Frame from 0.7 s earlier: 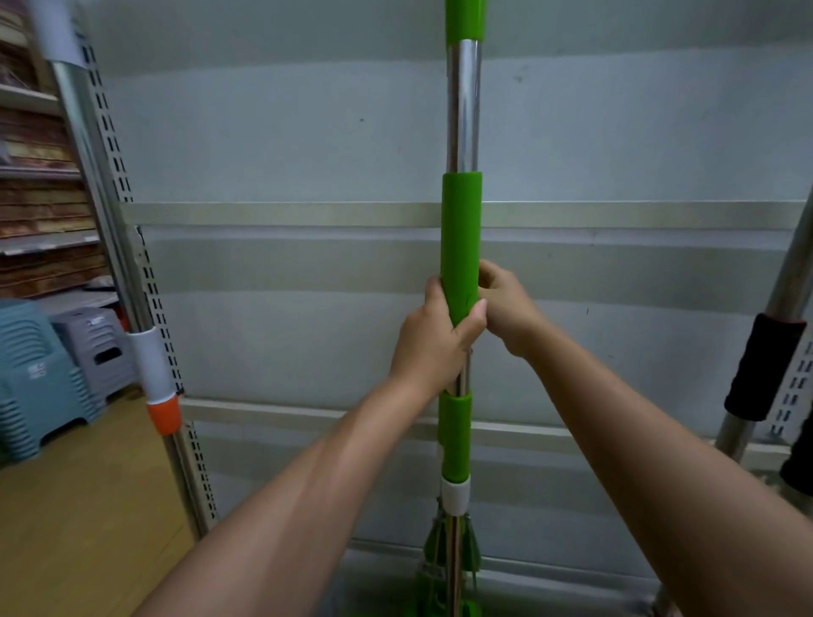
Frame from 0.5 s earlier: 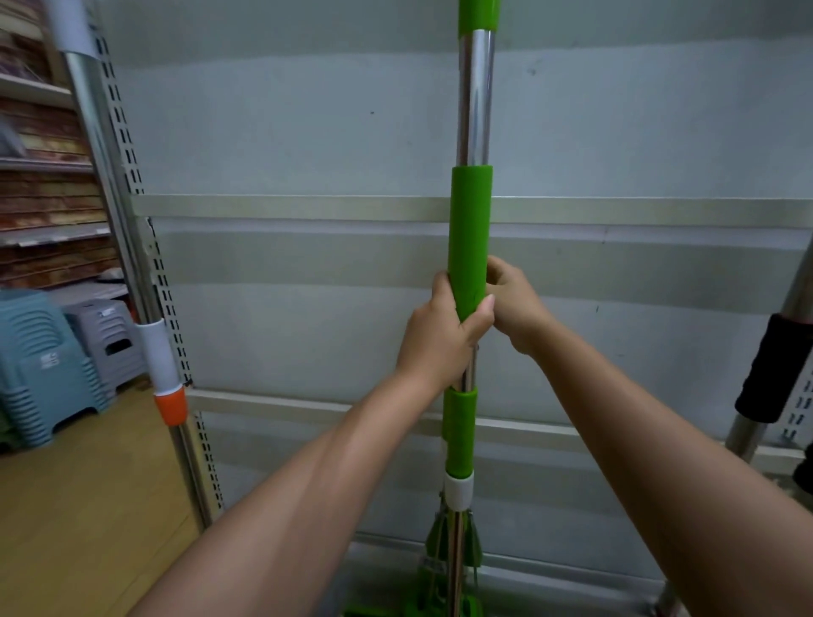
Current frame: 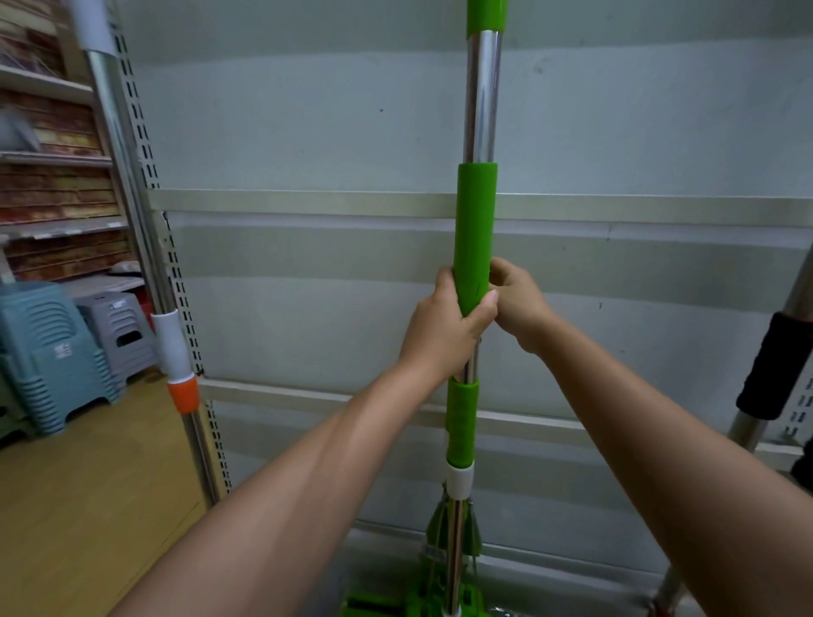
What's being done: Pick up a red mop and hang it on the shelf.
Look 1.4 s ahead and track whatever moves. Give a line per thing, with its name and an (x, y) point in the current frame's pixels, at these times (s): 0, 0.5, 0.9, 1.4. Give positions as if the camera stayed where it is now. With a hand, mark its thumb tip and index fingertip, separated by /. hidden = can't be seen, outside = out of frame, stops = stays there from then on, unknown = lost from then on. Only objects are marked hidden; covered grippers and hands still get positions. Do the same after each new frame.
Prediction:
right hand: (463, 280)/(458, 265) (472, 279)/(466, 268) (478, 280)/(471, 272) (496, 254)/(489, 259)

